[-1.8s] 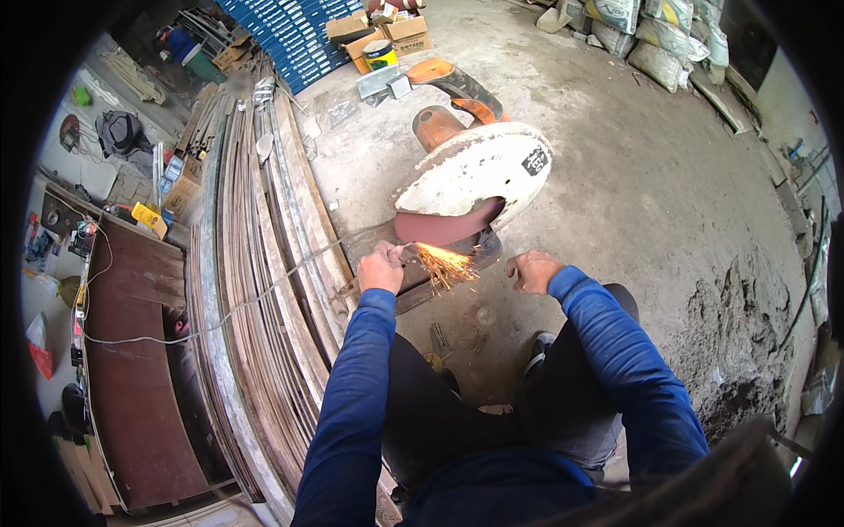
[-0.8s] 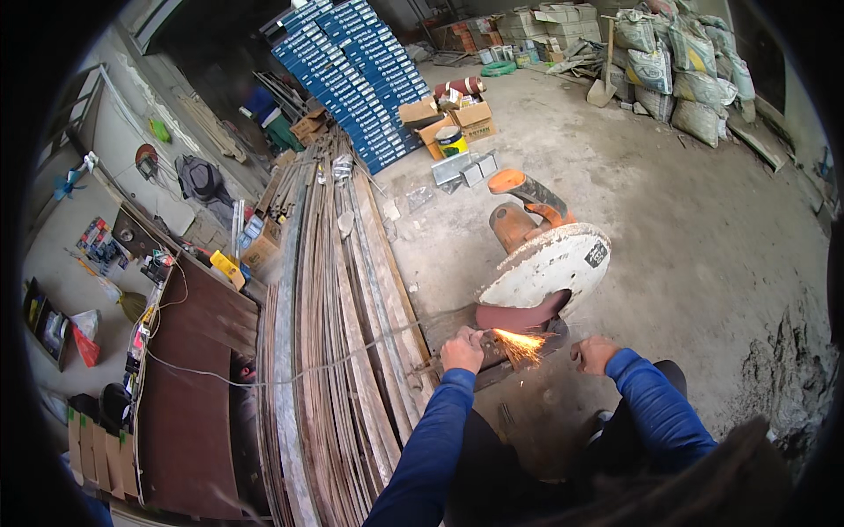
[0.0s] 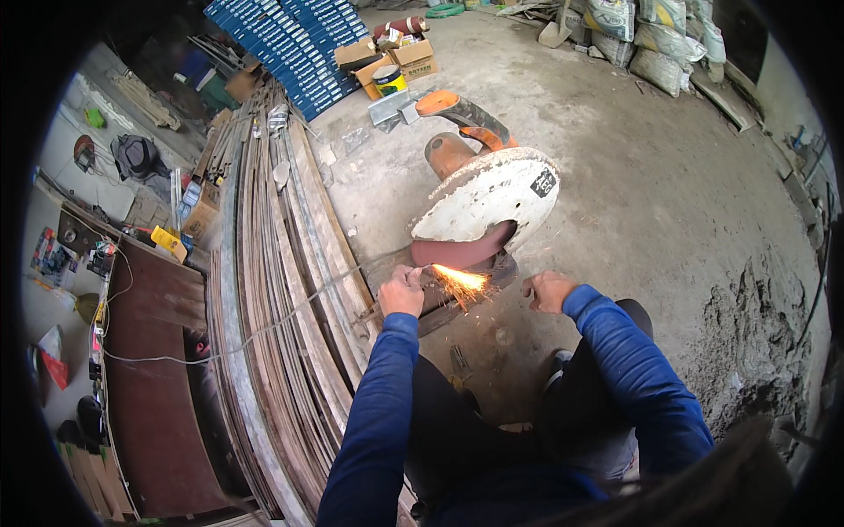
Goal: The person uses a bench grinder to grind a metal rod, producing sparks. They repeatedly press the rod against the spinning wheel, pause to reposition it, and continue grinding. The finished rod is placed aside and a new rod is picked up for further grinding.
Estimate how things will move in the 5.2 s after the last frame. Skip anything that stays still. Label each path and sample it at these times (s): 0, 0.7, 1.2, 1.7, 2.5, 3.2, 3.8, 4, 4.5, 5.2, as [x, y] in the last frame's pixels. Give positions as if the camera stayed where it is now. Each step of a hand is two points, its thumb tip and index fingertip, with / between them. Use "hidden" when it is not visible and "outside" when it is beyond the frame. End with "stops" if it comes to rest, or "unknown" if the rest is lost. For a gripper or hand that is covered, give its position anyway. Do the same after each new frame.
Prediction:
left hand: [417, 268]/[412, 275] [412, 271]/[407, 275] [413, 278]/[414, 291] [418, 280]/[421, 291] [417, 272]/[411, 278] stops

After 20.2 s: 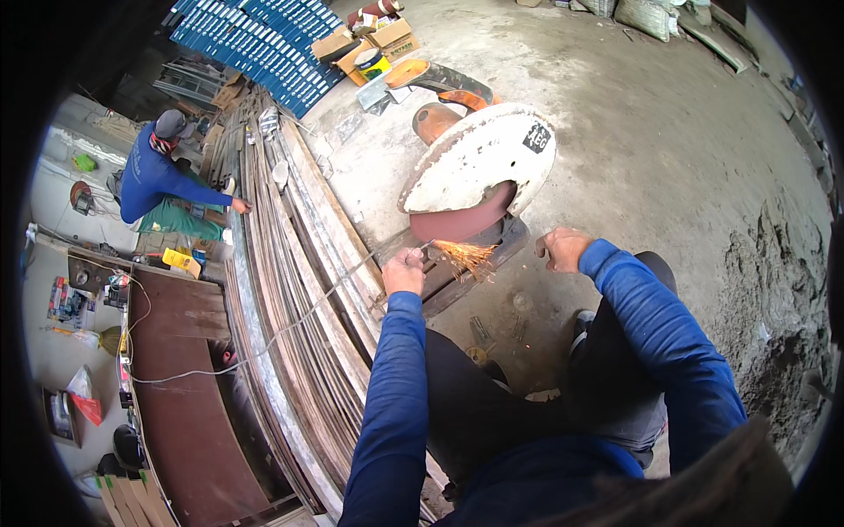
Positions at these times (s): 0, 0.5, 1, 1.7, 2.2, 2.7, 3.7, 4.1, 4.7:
short thin metal rod: [423, 246] [423, 245] [422, 245] [423, 243] [423, 248] [421, 245] [421, 245] [420, 243] [464, 283]
left hand: [416, 251]/[419, 257] [415, 250]/[417, 256] [415, 249]/[414, 253] [414, 247]/[413, 250] [415, 254]/[415, 252] [412, 251]/[412, 251] [410, 250]/[409, 249] [411, 251]/[411, 249] [457, 284]/[460, 290]

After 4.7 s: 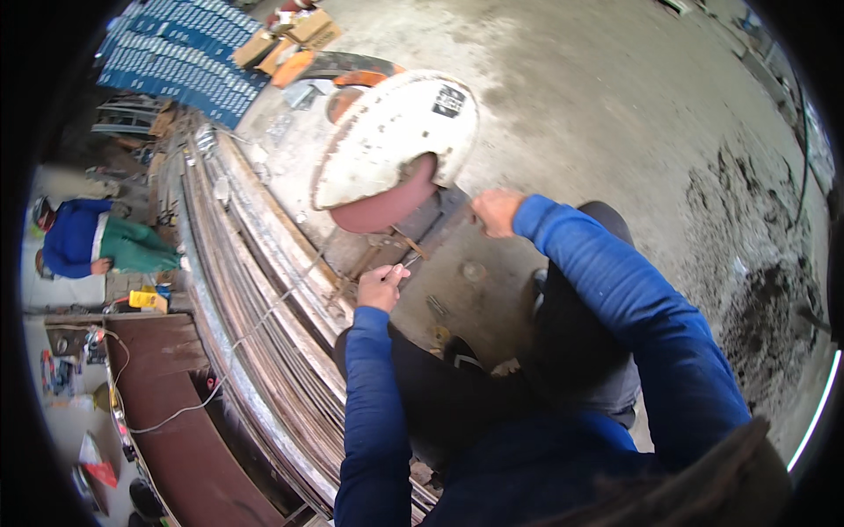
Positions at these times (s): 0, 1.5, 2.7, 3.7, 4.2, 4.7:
short thin metal rod: hidden hidden [397, 270] [354, 247] [356, 237] [355, 235]
left hand: [399, 267]/[405, 273] [450, 279]/[448, 280] [390, 284]/[403, 283] [354, 252]/[352, 251] [349, 248]/[348, 247] [344, 244]/[342, 244]

